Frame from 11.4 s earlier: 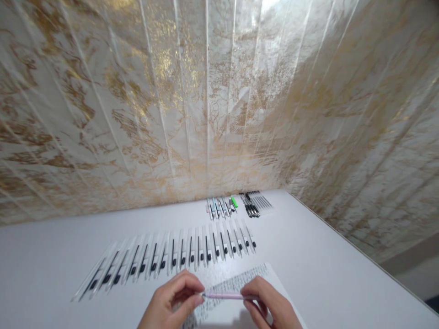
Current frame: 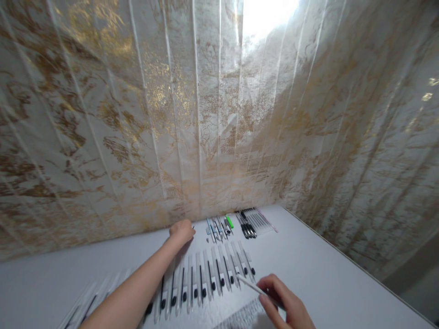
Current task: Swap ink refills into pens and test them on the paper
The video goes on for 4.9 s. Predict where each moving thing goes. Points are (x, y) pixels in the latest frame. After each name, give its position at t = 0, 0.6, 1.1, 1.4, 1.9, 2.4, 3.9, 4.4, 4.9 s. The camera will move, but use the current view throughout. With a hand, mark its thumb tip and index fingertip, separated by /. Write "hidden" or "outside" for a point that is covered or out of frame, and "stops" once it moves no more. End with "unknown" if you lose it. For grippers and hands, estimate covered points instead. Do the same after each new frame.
white pen with mint end: (257, 289) (243, 306) (243, 308) (242, 308) (249, 283) (251, 291) (236, 305) (232, 319) (235, 302)
black ink refill: (191, 228) (187, 317) (186, 319) (187, 322) (234, 266) hidden hidden hidden hidden
small silver pen tip: (207, 240) (207, 240) (207, 240) (207, 240) (207, 240) hidden (209, 306) (212, 320) (204, 308)
left hand: (197, 226)/(194, 224) (180, 320)/(186, 328) (180, 324)/outside (180, 325)/outside (196, 237)/(199, 234) (207, 237)/(203, 237) (210, 310)/(206, 303) (211, 319)/(211, 317) (207, 310)/(203, 304)
right hand: (261, 294)/(258, 297) (253, 312)/(251, 319) (254, 313)/(252, 320) (254, 315)/(250, 324) (254, 299)/(252, 301) (258, 297)/(254, 298) (259, 317)/(250, 318) (250, 325)/(238, 319) (256, 311)/(252, 311)

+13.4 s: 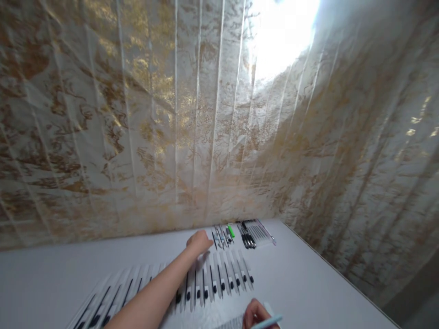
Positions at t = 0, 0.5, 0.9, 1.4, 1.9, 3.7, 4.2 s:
black ink refill: (214, 240) (205, 236) (198, 233) (189, 319) outside hidden hidden
left hand: (211, 241)/(208, 240) (212, 240)/(208, 236) (201, 238)/(197, 237) (178, 325)/(187, 325) outside (216, 234)/(214, 233) (219, 241)/(217, 240)

